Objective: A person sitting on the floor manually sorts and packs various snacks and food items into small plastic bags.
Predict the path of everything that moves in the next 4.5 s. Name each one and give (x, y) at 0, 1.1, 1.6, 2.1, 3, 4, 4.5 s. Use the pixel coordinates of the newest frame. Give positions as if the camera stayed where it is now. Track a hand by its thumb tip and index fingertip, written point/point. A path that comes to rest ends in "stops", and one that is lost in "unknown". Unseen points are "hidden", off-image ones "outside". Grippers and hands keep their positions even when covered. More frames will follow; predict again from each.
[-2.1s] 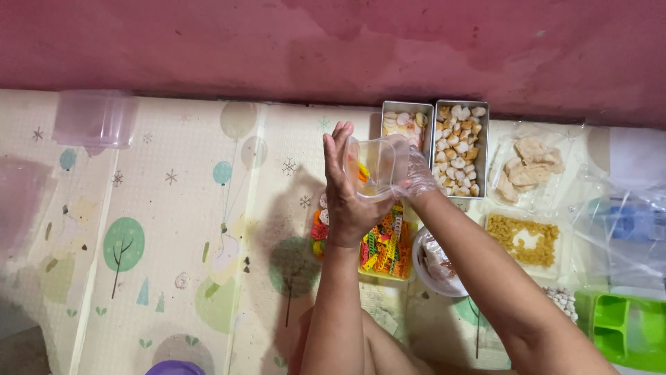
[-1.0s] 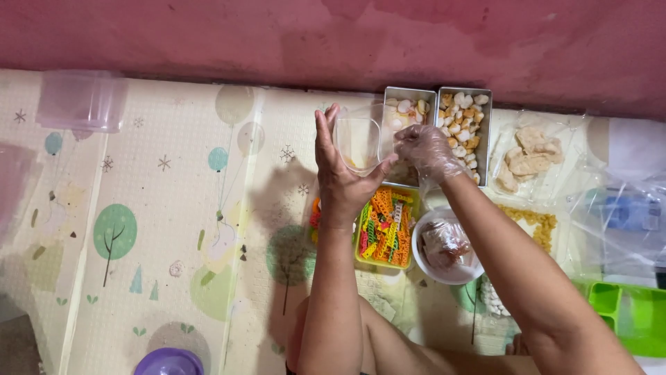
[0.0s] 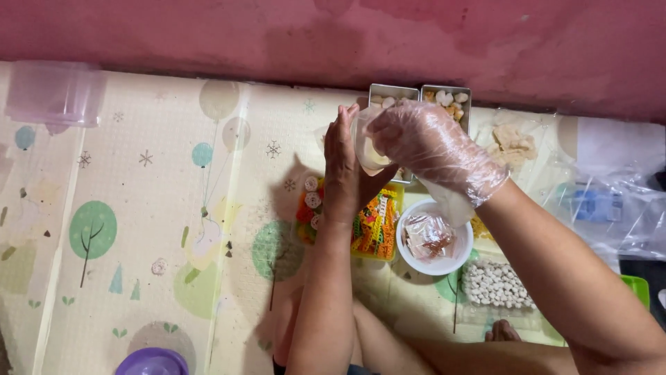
clear stand-up plastic pouch: (373, 141) (379, 199) (415, 237) (394, 167) (391, 161) (395, 164) (397, 164)
left hand: (403, 158)/(343, 104) (419, 224)/(329, 150) (459, 265)/(376, 187) (429, 190)/(347, 134) (424, 188)/(355, 132) (429, 187)/(356, 127) (428, 188)/(358, 127)
right hand: (379, 146)/(370, 133) (482, 282)/(478, 267) (456, 285)/(454, 268) (463, 198)/(472, 178) (428, 118)/(436, 101) (419, 126)/(420, 108) (416, 117)/(419, 109)

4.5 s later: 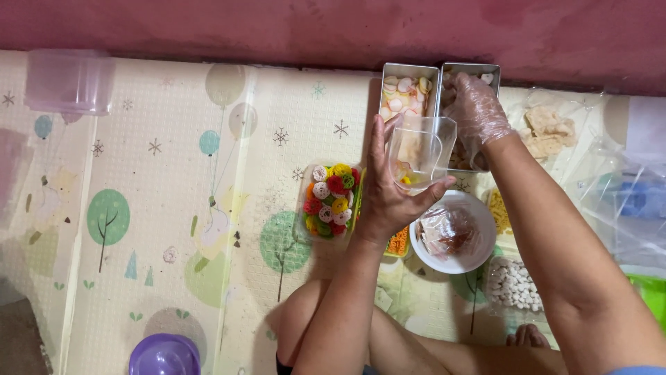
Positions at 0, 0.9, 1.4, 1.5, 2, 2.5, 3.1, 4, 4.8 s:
clear stand-up plastic pouch: (419, 152) (433, 159) (443, 169) (448, 170) (452, 211) (442, 231) (445, 217) (469, 274) (444, 254)
white and brown snack pieces: (454, 92) (477, 138) hidden hidden hidden hidden hidden hidden hidden
flat beige cracker: (548, 146) (548, 146) (548, 146) (548, 146) (548, 146) (548, 146) (532, 140) hidden hidden
left hand: (454, 178)/(378, 113) (464, 189)/(397, 127) (473, 200)/(412, 131) (475, 204)/(413, 131) (489, 255)/(420, 150) (470, 269)/(414, 169) (467, 259)/(423, 162) (504, 319)/(437, 208) (454, 292)/(405, 221)
right hand: (442, 99)/(446, 91) (466, 160)/(472, 132) (495, 180)/(497, 157) (537, 182)/(538, 163) (563, 257)/(563, 242) (529, 155)/(531, 137) (528, 143)/(531, 144) (620, 291)/(613, 276) (558, 262)/(552, 247)

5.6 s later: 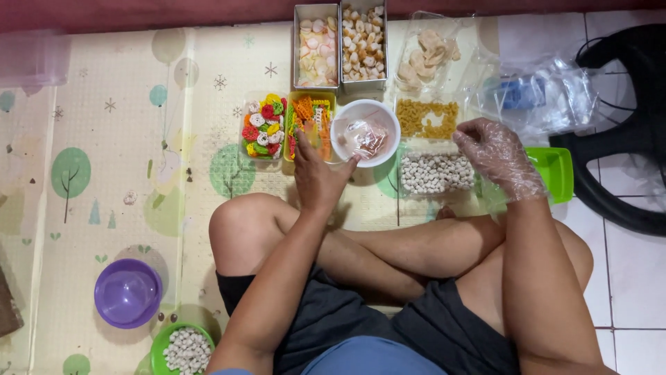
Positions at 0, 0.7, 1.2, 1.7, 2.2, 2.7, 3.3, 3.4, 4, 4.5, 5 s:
clear stand-up plastic pouch: (335, 148) (325, 146) (320, 141) (318, 142) (318, 146) (312, 145) (343, 148) (345, 146) stops
red-brown seasoning sachet: hidden hidden hidden hidden (369, 146) (368, 146) (371, 108) (363, 114) (354, 127) (346, 135) (341, 138)
left hand: (359, 159)/(299, 130) (343, 156)/(297, 130) (337, 152)/(290, 132) (334, 146)/(289, 127) (345, 150)/(290, 126) (356, 163)/(307, 123) (362, 163)/(319, 118) (363, 164)/(322, 118) (366, 164)/(329, 121) (370, 163)/(330, 119) (369, 162)/(320, 119)
right hand: (459, 135)/(463, 133) (377, 142)/(378, 131) (361, 143)/(365, 135) (379, 130)/(377, 118) (367, 159)/(368, 140) (372, 136)/(372, 135) (384, 111)/(375, 101) (373, 115)/(364, 105) (369, 114)/(358, 107) (347, 136)/(347, 121) (356, 128)/(345, 118)

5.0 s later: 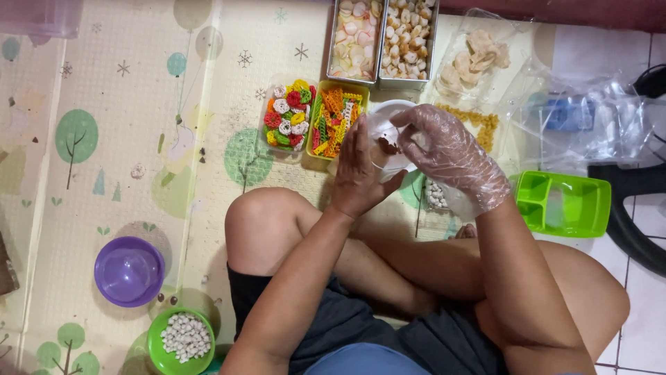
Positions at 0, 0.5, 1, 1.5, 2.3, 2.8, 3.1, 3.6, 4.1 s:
clear stand-up plastic pouch: (383, 151) (385, 149) (372, 150) (374, 156) (360, 180) stops
left hand: (408, 171)/(364, 119) (410, 171)/(366, 121) (394, 160)/(338, 117) (393, 161)/(343, 121) (346, 144)/(331, 125) (328, 160)/(326, 146) (332, 159)/(329, 146) (334, 158)/(329, 150) (335, 162)/(331, 154)
right hand: (406, 137)/(394, 124) (415, 131)/(402, 109) (455, 110)/(450, 93) (554, 175)/(555, 158) (621, 201)/(623, 195) (548, 215)/(565, 193) (552, 204)/(568, 200) (552, 204)/(567, 196) (547, 209)/(562, 197)

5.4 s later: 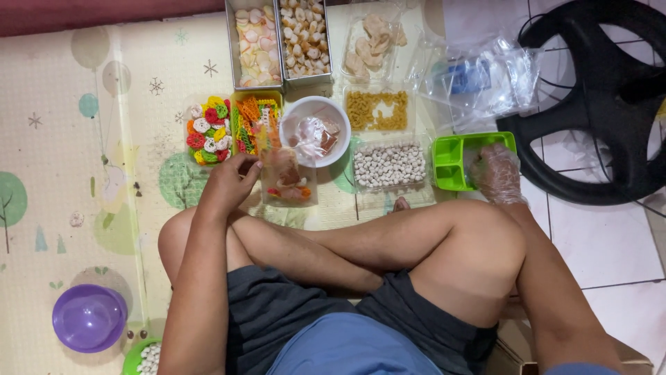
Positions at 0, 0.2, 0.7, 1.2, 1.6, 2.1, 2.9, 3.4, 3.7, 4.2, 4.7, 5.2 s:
small clear plastic bag: (472, 165) (472, 163) (476, 158) (463, 139) (357, 173) (352, 181) stops
left hand: (260, 166)/(257, 162) (259, 167)/(256, 162) (260, 169)/(257, 164) (274, 168)/(274, 154) (354, 178)/(353, 165) (346, 177)/(346, 172) (344, 174)/(346, 174) (345, 176)/(348, 175) (345, 175)/(347, 172) (346, 176)/(345, 170) (344, 169)/(345, 167) (348, 179)/(348, 177)
right hand: (474, 165)/(482, 159) (475, 165)/(477, 159) (488, 161)/(492, 155) (471, 139)/(470, 135) (367, 182)/(367, 172) (364, 174)/(365, 172) (362, 174)/(360, 166) (360, 182)/(360, 171) (360, 176)/(360, 175) (360, 182)/(363, 179) (359, 179)/(358, 175) (354, 176)/(358, 170)

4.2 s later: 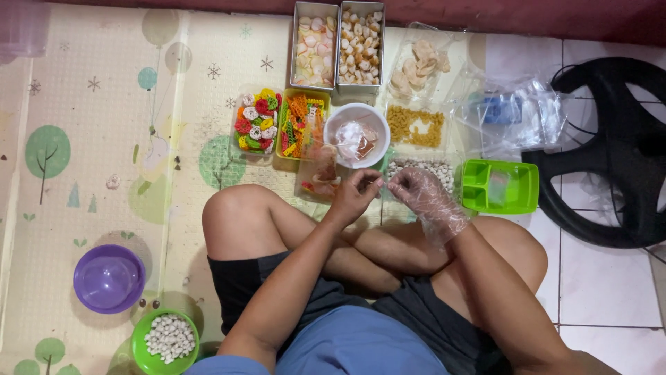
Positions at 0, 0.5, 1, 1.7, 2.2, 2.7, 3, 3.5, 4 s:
left hand: (379, 182)/(378, 177) (377, 176)/(377, 174) (381, 185)/(380, 183) (378, 181)/(378, 179) (375, 178)/(375, 176) (373, 179)/(374, 178) (375, 181)/(376, 180) (376, 181)/(377, 178) (379, 180)/(367, 168)

